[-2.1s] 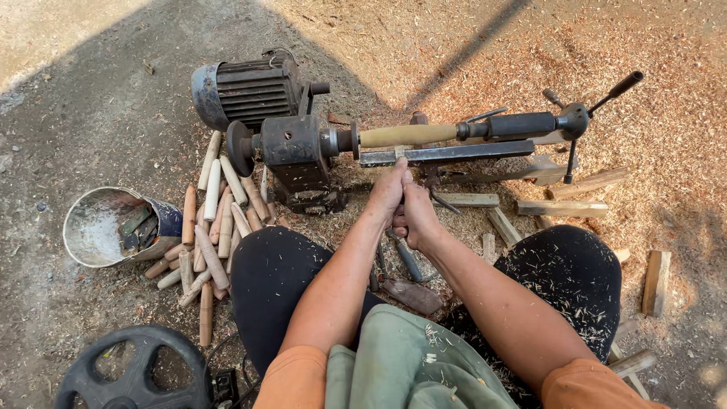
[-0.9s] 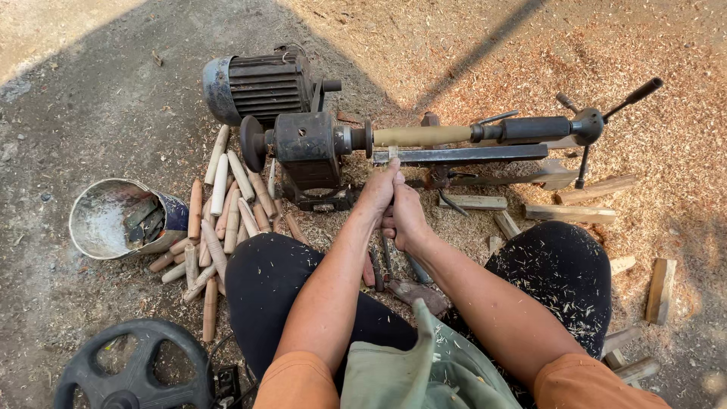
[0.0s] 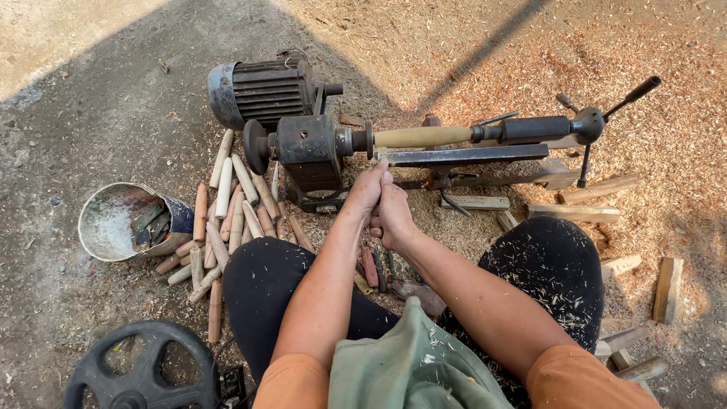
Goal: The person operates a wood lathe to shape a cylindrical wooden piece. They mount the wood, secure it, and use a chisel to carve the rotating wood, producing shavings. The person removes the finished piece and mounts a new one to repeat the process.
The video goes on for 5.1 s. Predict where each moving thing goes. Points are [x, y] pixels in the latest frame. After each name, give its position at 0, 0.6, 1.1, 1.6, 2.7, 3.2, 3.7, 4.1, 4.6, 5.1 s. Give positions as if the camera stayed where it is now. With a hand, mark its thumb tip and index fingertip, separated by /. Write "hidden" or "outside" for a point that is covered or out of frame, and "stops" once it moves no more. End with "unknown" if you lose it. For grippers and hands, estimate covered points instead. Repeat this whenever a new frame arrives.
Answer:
dark flat metal chisel: [383, 173] [377, 175] [401, 172] [440, 172] [409, 175] [395, 175] [424, 176] [438, 175] [448, 172] [453, 171]
left hand: [382, 158]/[391, 181] [378, 164]/[391, 189] [402, 160]/[409, 181] [439, 161]/[445, 182] [408, 164]/[415, 187] [395, 164]/[403, 188] [424, 163]/[429, 186] [437, 162]/[443, 186] [446, 159]/[455, 181] [451, 159]/[461, 180]
right hand: [388, 170]/[377, 194] [383, 176]/[368, 196] [410, 173]/[400, 198] [449, 173]/[441, 196] [416, 176]/[408, 199] [405, 177]/[393, 198] [433, 176]/[426, 201] [451, 174]/[443, 200] [461, 170]/[458, 197] [463, 171]/[462, 196]

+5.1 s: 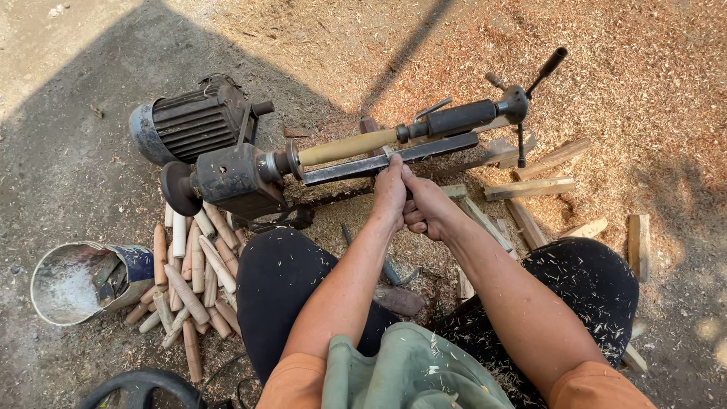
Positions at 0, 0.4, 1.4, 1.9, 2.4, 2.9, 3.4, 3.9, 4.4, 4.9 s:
dark flat metal chisel: [395, 168] [400, 168] [397, 166] [385, 170] [369, 172] [347, 180] [341, 182] [334, 184] [326, 186] [314, 188]
left hand: [393, 156]/[408, 175] [398, 152]/[413, 170] [396, 153]/[410, 172] [384, 156]/[397, 180] [367, 160]/[379, 183] [347, 168]/[359, 188] [341, 170]/[352, 196] [334, 171]/[348, 190] [325, 173]/[339, 192] [314, 174]/[329, 194]
right hand: [404, 167]/[406, 194] [409, 163]/[412, 191] [407, 164]/[407, 192] [392, 168]/[391, 197] [376, 172]/[374, 201] [353, 181]/[347, 209] [347, 183]/[343, 213] [340, 184]/[335, 213] [331, 187]/[326, 216] [318, 187]/[309, 213]

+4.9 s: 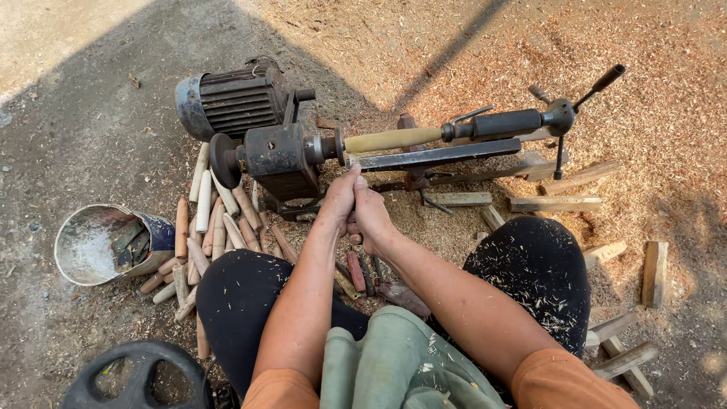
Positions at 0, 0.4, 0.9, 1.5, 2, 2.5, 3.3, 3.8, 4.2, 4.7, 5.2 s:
dark flat metal chisel: [354, 177] [354, 176] [373, 177] [393, 175] [400, 176] [403, 174] [411, 175] [416, 173] [420, 172] [429, 171] [438, 168]
left hand: [354, 164]/[366, 186] [353, 164]/[365, 186] [370, 165]/[381, 186] [389, 164]/[397, 186] [396, 165]/[404, 188] [397, 164]/[405, 188] [406, 165]/[415, 188] [412, 166]/[421, 188] [414, 162]/[425, 184] [422, 159]/[432, 181] [432, 157]/[442, 175]
right hand: [361, 176]/[349, 200] [360, 177]/[347, 202] [378, 177]/[365, 199] [400, 175]/[392, 200] [406, 176]/[398, 202] [410, 175]/[402, 199] [418, 176]/[413, 204] [425, 175]/[420, 203] [429, 173]/[424, 198] [436, 169]/[434, 195] [446, 167]/[447, 193]

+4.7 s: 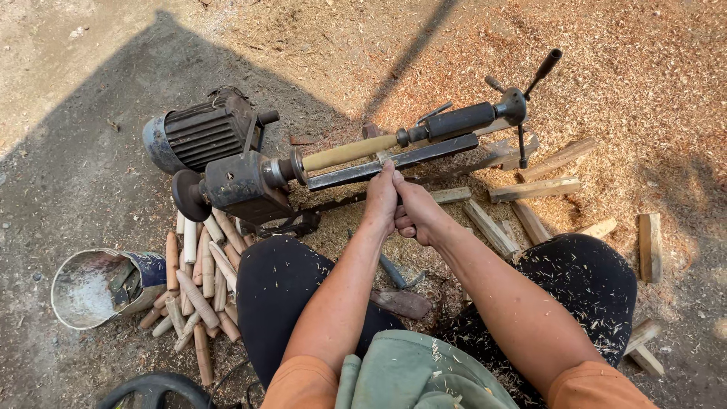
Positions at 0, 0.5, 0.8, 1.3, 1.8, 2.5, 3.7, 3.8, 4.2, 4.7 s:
dark flat metal chisel: [389, 174] [398, 170] [407, 169] [410, 166] [380, 169] [337, 183] [327, 256] stops
wide chisel with blue-grey handle: [390, 268] [390, 268] [390, 268] [390, 268] [390, 268] [390, 268] [339, 217] [338, 215] [338, 209] [342, 207]
left hand: [386, 161]/[399, 182] [396, 157]/[410, 174] [403, 153]/[419, 172] [409, 152]/[427, 170] [385, 156]/[403, 175] [347, 165]/[363, 187] [336, 187]/[359, 206] [335, 180]/[358, 197] [337, 174]/[353, 193] [341, 174]/[359, 196]
right hand: [396, 171]/[397, 198] [406, 167]/[410, 194] [415, 161]/[423, 190] [418, 158]/[428, 186] [391, 167]/[394, 195] [351, 175]/[353, 207] [344, 201]/[341, 220] [341, 192]/[336, 213] [341, 185]/[336, 207] [345, 185]/[340, 205]

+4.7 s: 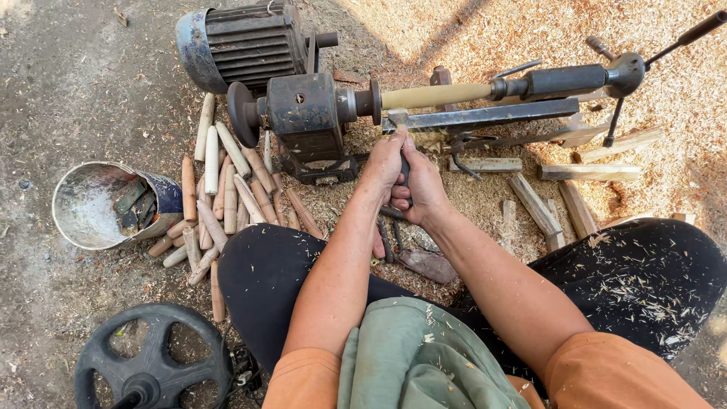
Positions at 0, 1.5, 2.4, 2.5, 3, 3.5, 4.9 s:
wide chisel with blue-grey handle: [402, 162] [477, 150] [478, 151] [472, 151] [438, 154] [406, 160] [377, 154]
left hand: [400, 126]/[413, 155] [443, 128]/[449, 152] [458, 122]/[471, 146] [454, 122]/[466, 146] [430, 120]/[443, 147] [409, 122]/[419, 151] [371, 128]/[378, 152]
right hand: [410, 138]/[400, 160] [462, 138]/[450, 161] [470, 132]/[460, 156] [467, 132]/[460, 158] [442, 132]/[435, 157] [419, 135]/[411, 160] [382, 141]/[371, 164]

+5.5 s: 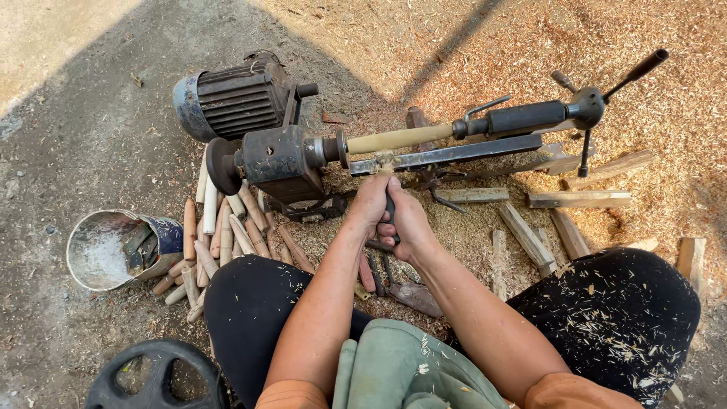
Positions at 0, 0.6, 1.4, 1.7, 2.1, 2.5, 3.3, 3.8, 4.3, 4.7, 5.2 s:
wide chisel with blue-grey handle: [389, 201] [432, 194] [416, 229] [388, 216] [407, 233] stops
pointed chisel with red handle: [366, 270] [366, 270] [366, 270] [366, 270] [366, 270] [378, 256] [410, 221] [390, 190] stops
left hand: [385, 165]/[393, 189] [420, 162]/[426, 187] [369, 178]/[356, 204] [328, 185]/[322, 204] [322, 185]/[318, 203] [320, 184]/[320, 199] [402, 183]/[405, 213] [376, 159]/[397, 173] [374, 158]/[396, 180] [376, 155]/[401, 175] [376, 157]/[395, 180]
right hand: [394, 177]/[385, 201] [432, 176]/[422, 195] [410, 235]/[423, 235] [383, 238]/[386, 225] [370, 236]/[376, 224] [365, 262]/[361, 247] [399, 209]/[392, 216] [387, 169]/[388, 194] [387, 164]/[389, 189] stops

